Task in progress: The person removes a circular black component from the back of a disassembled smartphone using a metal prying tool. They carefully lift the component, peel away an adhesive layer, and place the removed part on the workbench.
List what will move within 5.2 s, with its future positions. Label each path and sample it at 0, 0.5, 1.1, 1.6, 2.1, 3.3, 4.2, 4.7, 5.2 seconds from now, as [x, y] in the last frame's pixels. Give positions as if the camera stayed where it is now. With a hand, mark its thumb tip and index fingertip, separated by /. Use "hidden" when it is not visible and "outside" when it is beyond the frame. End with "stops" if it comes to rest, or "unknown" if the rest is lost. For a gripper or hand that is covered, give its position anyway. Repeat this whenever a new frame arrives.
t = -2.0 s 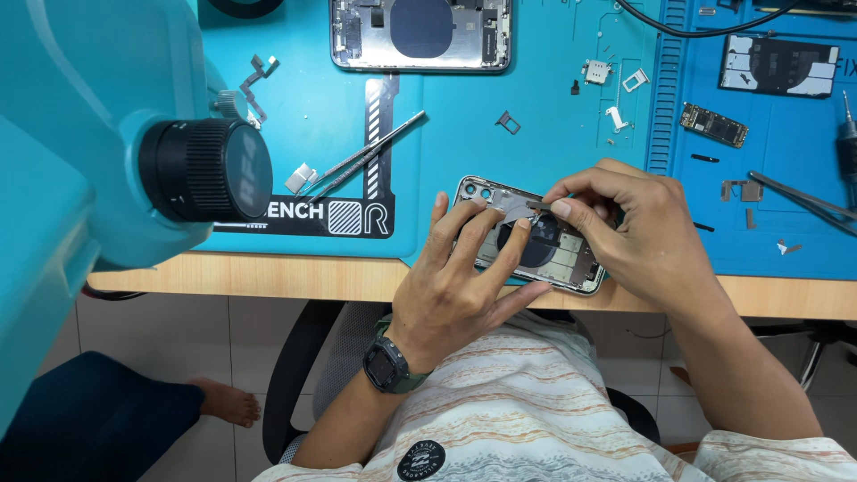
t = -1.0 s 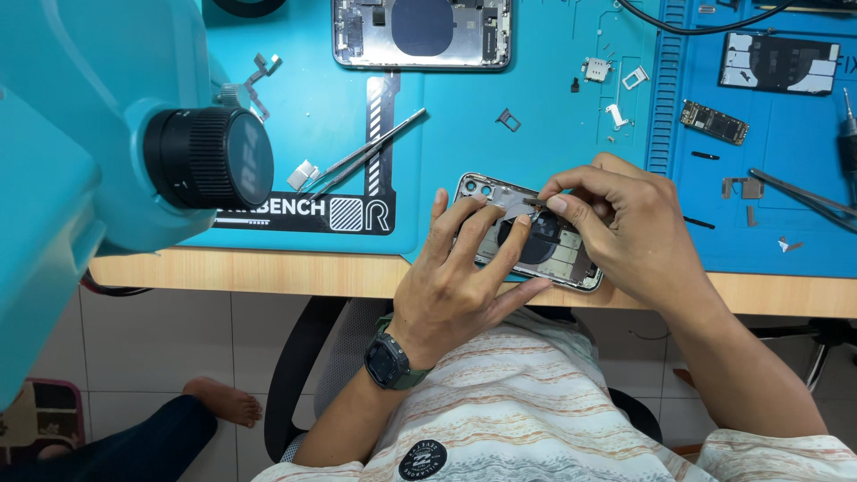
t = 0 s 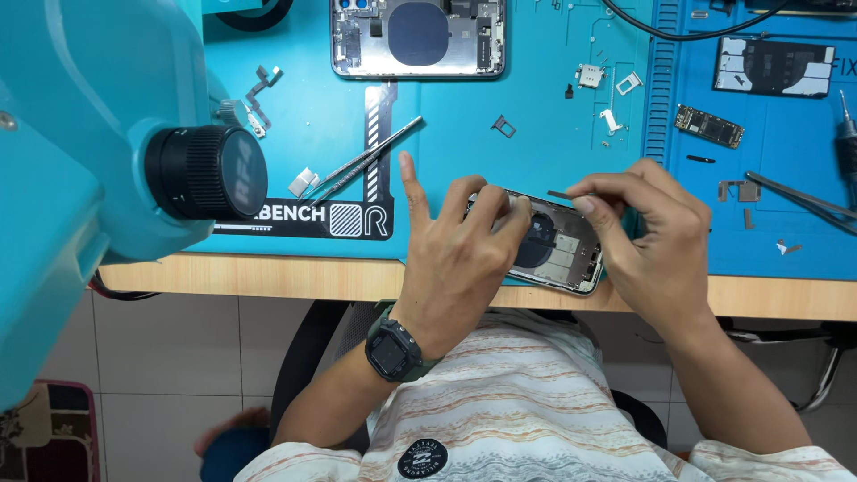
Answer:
thin flat metal pry tool: [561, 194] [585, 189] [582, 191] [580, 191] [577, 191] [568, 197] [557, 208] [626, 201] [646, 191]
left hand: [501, 206]/[511, 212] [507, 197]/[515, 217] [509, 197]/[509, 235] [526, 188]/[515, 218] [535, 194]/[513, 216] [521, 197]/[517, 209] [516, 207]/[532, 211] [488, 241]/[485, 212] [514, 279]/[470, 200]
right hand: [579, 194]/[574, 192] [602, 193]/[602, 189] [599, 195]/[598, 190] [595, 195]/[595, 191] [594, 195]/[593, 191] [585, 200]/[583, 195] [580, 216]/[571, 209] [640, 210]/[641, 206] [519, 227]/[497, 224]

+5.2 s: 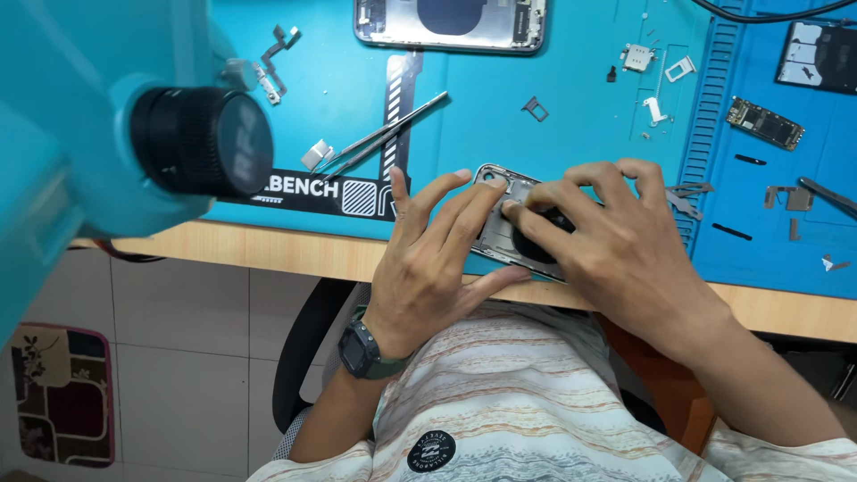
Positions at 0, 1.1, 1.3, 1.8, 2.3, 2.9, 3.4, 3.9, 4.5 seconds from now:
round black charging coil: [540, 234] [546, 235] [547, 234] [558, 229] stops
thin flat metal pry tool: [690, 189] [690, 189] [690, 189] [692, 189] [695, 189] [679, 203] [569, 191] [562, 193] [563, 195]
left hand: [535, 274]/[497, 187] [523, 268]/[497, 218] [522, 266]/[496, 229] [524, 268]/[506, 219] [526, 197]/[542, 213] [545, 236]/[555, 220] [564, 251]/[554, 224] stops
right hand: [545, 219]/[522, 214] [541, 217]/[524, 218] [549, 211]/[531, 218] [586, 212]/[567, 180] [724, 198]/[725, 188] [687, 215]/[697, 212] [605, 200]/[590, 185] [593, 200]/[577, 186] [596, 204]/[580, 188]

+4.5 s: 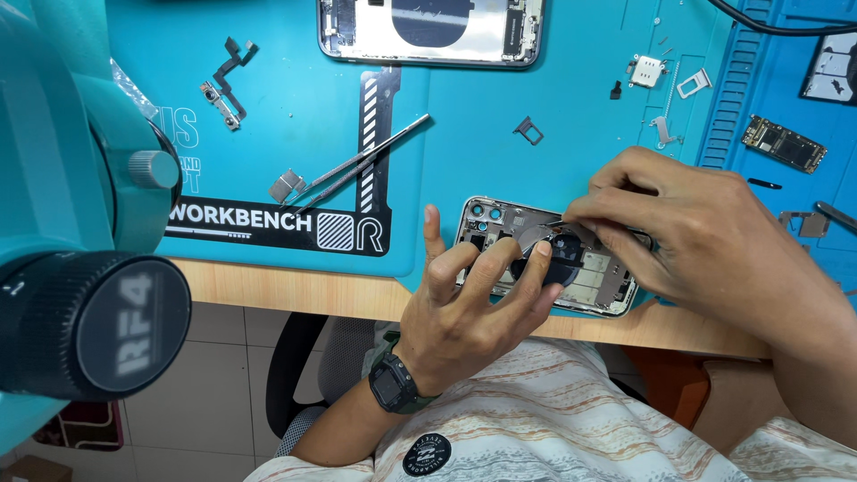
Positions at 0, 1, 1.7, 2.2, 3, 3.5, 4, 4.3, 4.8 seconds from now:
thin flat metal pry tool: [556, 222] [587, 226] [584, 231] [578, 231] stops
right hand: [592, 232]/[575, 214] [621, 252]/[609, 230] [619, 244]/[597, 233] [612, 243]/[591, 231] [602, 252]/[582, 229] [602, 247]/[585, 228] [600, 254]/[584, 228] [602, 249]/[584, 230] [613, 246]/[588, 232]

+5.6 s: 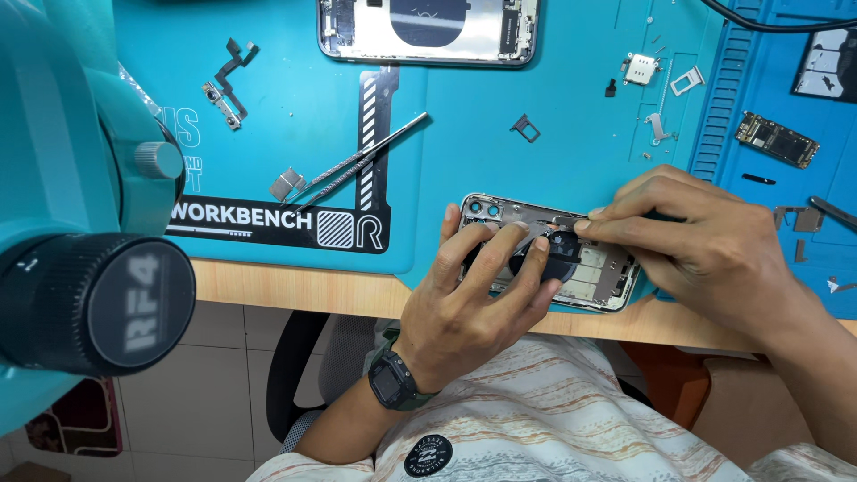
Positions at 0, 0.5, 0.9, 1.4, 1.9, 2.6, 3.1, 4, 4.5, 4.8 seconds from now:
left hand: [555, 278]/[545, 250] [556, 279]/[543, 250] [556, 278]/[544, 250] [557, 278]/[545, 250] [557, 279]/[546, 250] [551, 240]/[551, 230] [516, 243]/[543, 243] [523, 243]/[540, 246] stops
right hand: [617, 223]/[587, 229] [612, 223]/[589, 224] [610, 234]/[591, 226] [604, 231]/[583, 225] [603, 229]/[585, 224] [622, 218]/[603, 220] [587, 221]/[562, 208] [581, 226]/[571, 218] stops

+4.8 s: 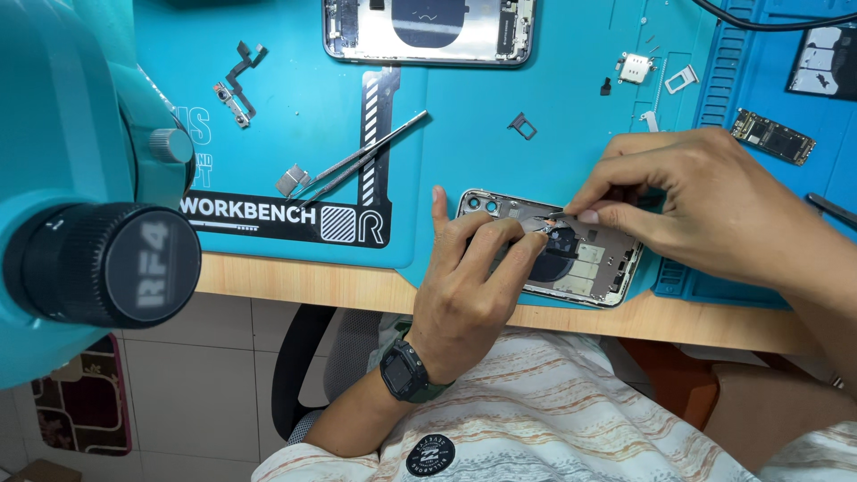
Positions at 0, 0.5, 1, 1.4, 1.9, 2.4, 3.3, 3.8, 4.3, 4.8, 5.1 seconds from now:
thin flat metal pry tool: [557, 216] [557, 214] [557, 215] [559, 218] [558, 217] [555, 217] [550, 219] [553, 213] [551, 215] [584, 224] [605, 230]
left hand: [524, 237]/[539, 238] [522, 236]/[538, 241] [524, 235]/[538, 239] [526, 234]/[535, 235] [527, 231]/[535, 228] [530, 233]/[533, 232] [533, 236]/[530, 224] [525, 236]/[545, 215] [529, 234]/[541, 225] stops
right hand: [584, 215]/[573, 215] [579, 211]/[575, 221] [575, 209]/[574, 220] [573, 206]/[577, 218] [572, 209]/[569, 215] [567, 210]/[580, 217] [564, 206]/[578, 216] [564, 203]/[571, 180] [583, 184]/[586, 178] [586, 191]/[579, 192] [592, 192]/[582, 203]

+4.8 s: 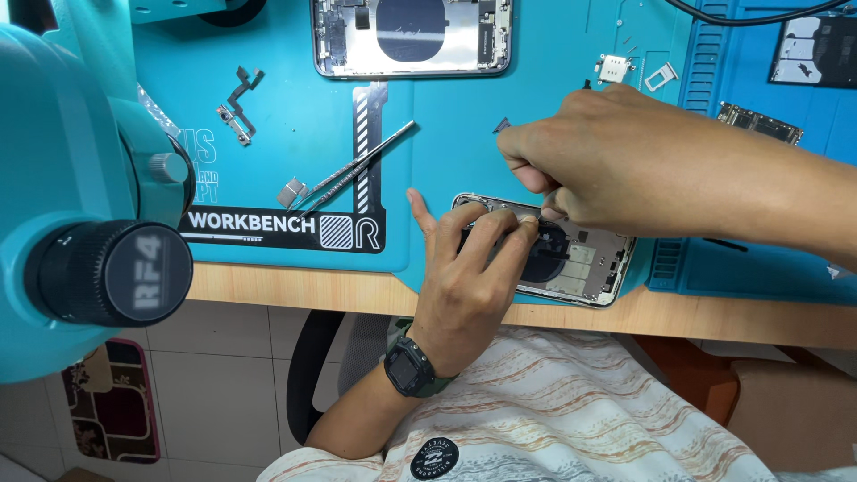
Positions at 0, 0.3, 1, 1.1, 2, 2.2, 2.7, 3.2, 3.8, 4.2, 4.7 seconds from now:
silver-edged open phone housing: [538, 249] [541, 250] [544, 254] [544, 256] [533, 255] [533, 258] [534, 257] [547, 256] stops
thin flat metal pry tool: [575, 221] [596, 226] [646, 238] [655, 240] [591, 246] [592, 239] [572, 237] [581, 224] [581, 226] [585, 231] hidden
left hand: [525, 230]/[532, 225] [522, 231]/[537, 221] [525, 234]/[525, 246] [516, 231]/[527, 237] [525, 232]/[524, 237] [529, 233]/[513, 233] [511, 239]/[519, 250] [520, 227]/[534, 234] [521, 233]/[530, 245] [518, 233]/[535, 233] [529, 239]/[532, 247]
right hand: [577, 188]/[568, 189] [582, 188]/[571, 200] [671, 249]/[708, 240] [680, 253]/[716, 252] [595, 253]/[622, 261] [602, 246]/[618, 255] [595, 241]/[601, 252] [607, 227]/[626, 244] [602, 231]/[629, 244] [601, 231]/[610, 219] [599, 232]/[594, 213]

